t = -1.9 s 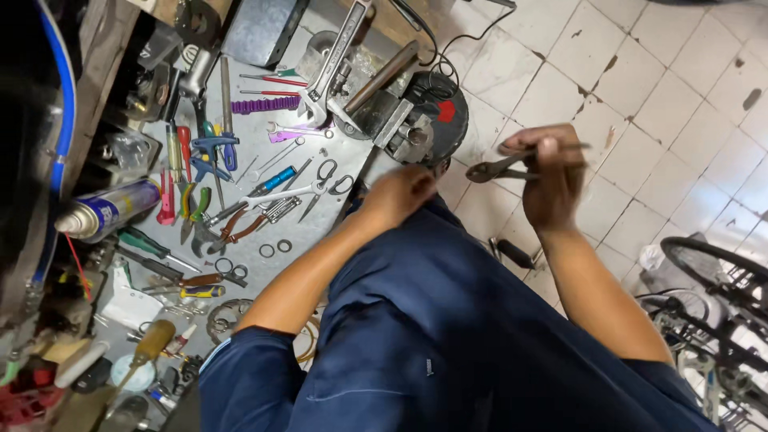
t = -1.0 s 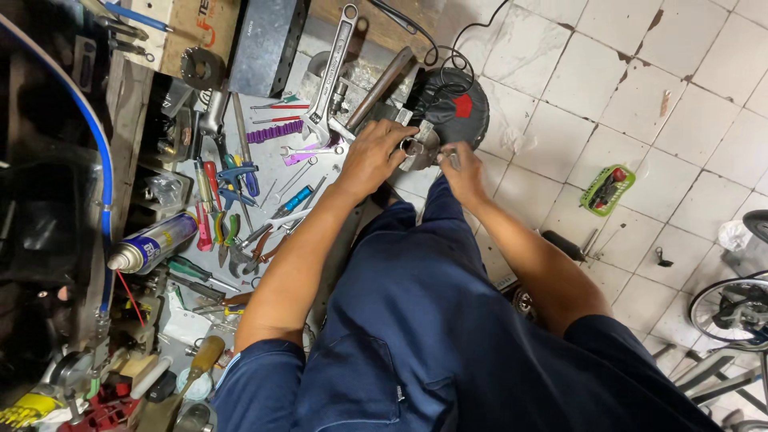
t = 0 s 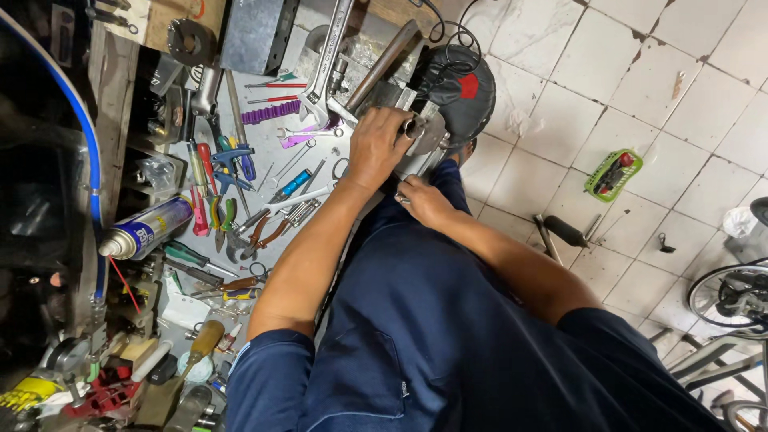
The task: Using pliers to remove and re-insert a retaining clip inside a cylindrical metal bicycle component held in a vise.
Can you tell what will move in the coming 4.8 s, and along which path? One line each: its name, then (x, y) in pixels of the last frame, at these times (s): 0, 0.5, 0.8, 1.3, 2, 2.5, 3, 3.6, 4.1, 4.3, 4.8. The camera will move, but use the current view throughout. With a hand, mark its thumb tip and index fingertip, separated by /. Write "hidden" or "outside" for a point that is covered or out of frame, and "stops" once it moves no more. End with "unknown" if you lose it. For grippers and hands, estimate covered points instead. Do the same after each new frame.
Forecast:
metal pliers: (404, 198) (422, 208) (450, 178) (507, 110) (479, 161) (424, 165) (432, 179) (429, 162) (429, 170) (431, 180) (432, 187)
vise handle rod: (424, 167) (433, 163) (434, 151) (439, 161) (447, 176) stops
right hand: (397, 198)/(400, 193) (413, 207)/(415, 204) (440, 165)/(431, 162) (489, 102)/(483, 96) (496, 164)/(490, 106) (441, 168)/(414, 123) (437, 169)/(427, 157) (449, 142)/(441, 141) (445, 150)/(433, 149) (441, 174)/(433, 163) (450, 183)/(439, 171)

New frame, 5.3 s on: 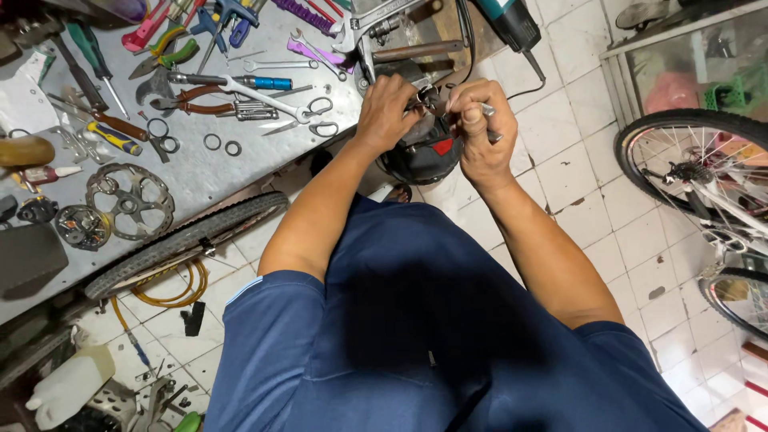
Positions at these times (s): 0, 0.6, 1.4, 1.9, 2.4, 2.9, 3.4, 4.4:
metal pliers: (449, 102) (456, 107) (482, 131) (454, 154) (360, 178) (360, 176) (358, 177) (480, 132)
cylindrical metal bicycle tube: (424, 98) (421, 98) (421, 105) (416, 108) (410, 114) (405, 109) (412, 107) (419, 105)
vise handle rod: (427, 143) (427, 143) hidden hidden (385, 165) (382, 167) (387, 164) hidden
left hand: (417, 111)/(413, 95) (414, 110)/(411, 96) (413, 110)/(426, 86) (406, 109)/(425, 102) (408, 117)/(410, 104) (401, 110)/(421, 98) (410, 109)/(420, 95) (417, 109)/(420, 95)
right hand: (475, 106)/(457, 109) (462, 110)/(445, 103) (465, 120)/(473, 113) (441, 137)/(443, 138) (353, 174)/(356, 167) (352, 172)/(354, 167) (350, 172)/(354, 170) (471, 126)/(473, 120)

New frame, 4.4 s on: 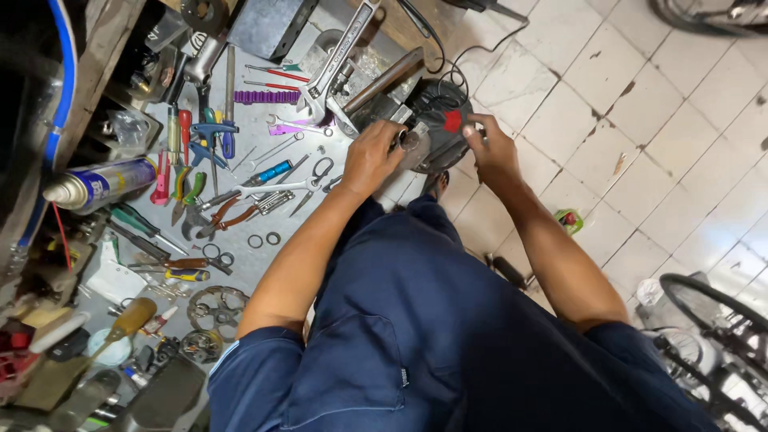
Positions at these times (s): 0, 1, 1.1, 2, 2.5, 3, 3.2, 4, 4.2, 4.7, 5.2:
metal pliers: (479, 130) (442, 184) (439, 186) (425, 187) (429, 167) (427, 168) (430, 188) (429, 198) (430, 198) (443, 209) (508, 166)
cylindrical metal bicycle tube: (408, 139) (409, 130) (408, 125) (405, 130) (405, 127) (406, 128) (406, 129) (405, 123) (405, 126) stops
right hand: (467, 130)/(467, 120) (471, 190)/(467, 133) (468, 188)/(466, 134) (427, 186)/(406, 152) (453, 159)/(438, 115) (444, 158)/(430, 115) (446, 184)/(425, 164) (436, 184)/(435, 184) (438, 185)/(436, 187) (457, 209)/(455, 209) (617, 171)/(573, 98)

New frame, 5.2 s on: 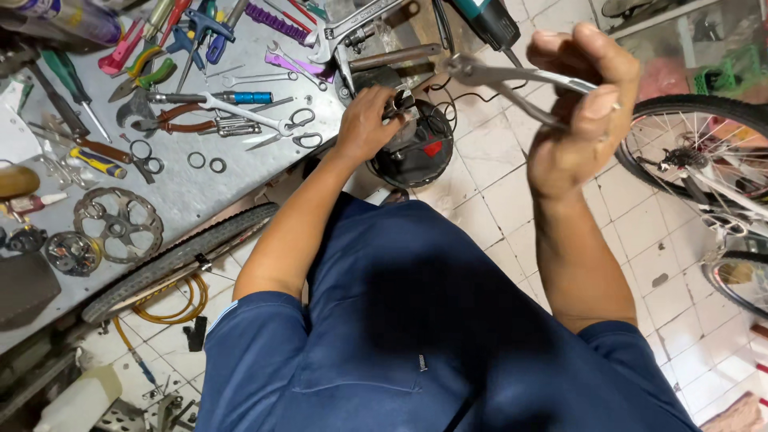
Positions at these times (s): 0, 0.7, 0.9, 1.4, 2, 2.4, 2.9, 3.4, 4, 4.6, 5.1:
metal pliers: (510, 84) (460, 60) (462, 52) (458, 95) (459, 101) (467, 102) (463, 103) (464, 100) outside (490, 38) (474, 66)
cylindrical metal bicycle tube: (401, 103) (409, 108) (407, 104) (402, 97) (404, 96) (404, 96) (406, 93) (403, 93) (403, 98) (406, 107) (385, 117)
left hand: (407, 113)/(395, 95) (408, 119)/(403, 100) (413, 111)/(400, 98) (412, 94)/(397, 100) (411, 88)/(399, 100) (411, 90)/(401, 100) (414, 88)/(403, 98) (412, 87)/(402, 98) (427, 103)/(391, 70) (424, 109)/(416, 82) (386, 124)/(389, 108)
right hand: (609, 97)/(588, 35) (555, 55)/(502, 53) (525, 29)/(472, 33) (482, 76)/(435, 85) (472, 97)/(466, 101) (494, 92)/(491, 100) (470, 101)/(442, 104) (488, 97)/(479, 103) outside (516, 20)/(490, 27) (520, 61)/(490, 76)

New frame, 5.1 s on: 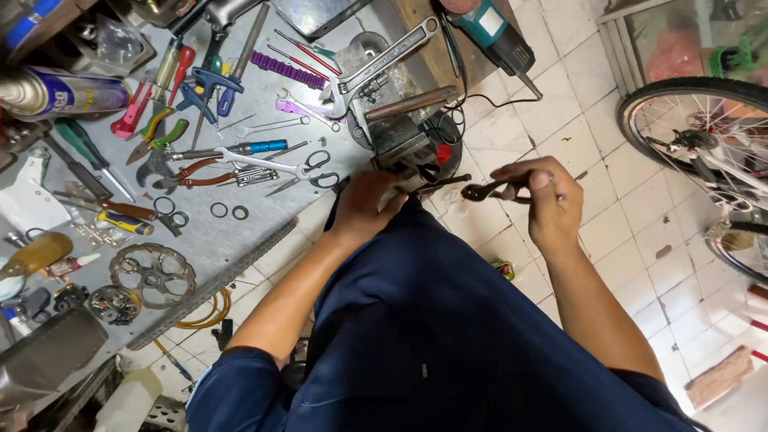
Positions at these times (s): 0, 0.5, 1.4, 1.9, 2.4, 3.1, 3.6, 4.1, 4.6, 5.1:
metal pliers: (498, 188) (352, 184) (289, 97) (287, 111) stops
cylindrical metal bicycle tube: (402, 188) (438, 199) (440, 182) (423, 167) (386, 169) (418, 175) (398, 171) (378, 198) (387, 211) (402, 184)
vise handle rod: (442, 184) (446, 188) (410, 197) (399, 200) (387, 205) stops
left hand: (404, 196)/(405, 178) (362, 192)/(356, 184) (330, 130)/(325, 121) (429, 173)/(427, 152) (405, 193)/(389, 187) (259, 22)/outside (259, 69)/(264, 68) (351, 186)/(353, 171) (360, 231)/(354, 198) (307, 238)/(307, 224)
right hand: (541, 171)/(509, 170) (452, 209)/(447, 151) (446, 173)/(450, 185) (363, 217)/(361, 209) (409, 208)/(406, 188) (423, 193)/(418, 198) (408, 187)/(402, 190) (394, 209)/(387, 199) (411, 227)/(403, 219) (413, 211)/(410, 206)

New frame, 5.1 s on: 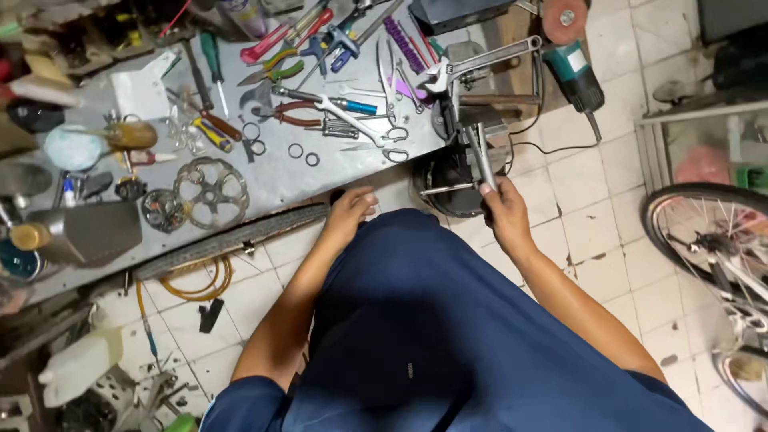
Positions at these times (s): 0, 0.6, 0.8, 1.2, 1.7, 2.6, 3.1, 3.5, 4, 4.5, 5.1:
cylindrical metal bicycle tube: (481, 160) (486, 185) (508, 169) (518, 153) (459, 187) (430, 195) (414, 178) (415, 180) (428, 193) (436, 192) (493, 167)
small thick metal ring: (312, 158) (312, 158) (312, 158) (312, 158) (312, 158) (313, 160) (340, 150) (376, 161) (388, 175) (395, 178) (398, 174)
left hand: (372, 196)/(371, 188) (407, 191)/(407, 181) (406, 205)/(404, 198) (405, 214)/(403, 206) (475, 195)/(475, 177) (316, 165)/(308, 156) (343, 152)/(339, 135) (371, 158)/(375, 144) (391, 187)/(389, 156) (399, 188)/(400, 160) (399, 187)/(403, 147)
right hand: (486, 185)/(481, 183) (485, 207)/(497, 201) (506, 193)/(516, 184) (518, 180)/(524, 168) (461, 207)/(463, 191) (439, 210)/(442, 205) (427, 194)/(430, 182) (429, 197)/(432, 183) (443, 209)/(445, 194) (451, 206)/(453, 191) (470, 188)/(476, 163)

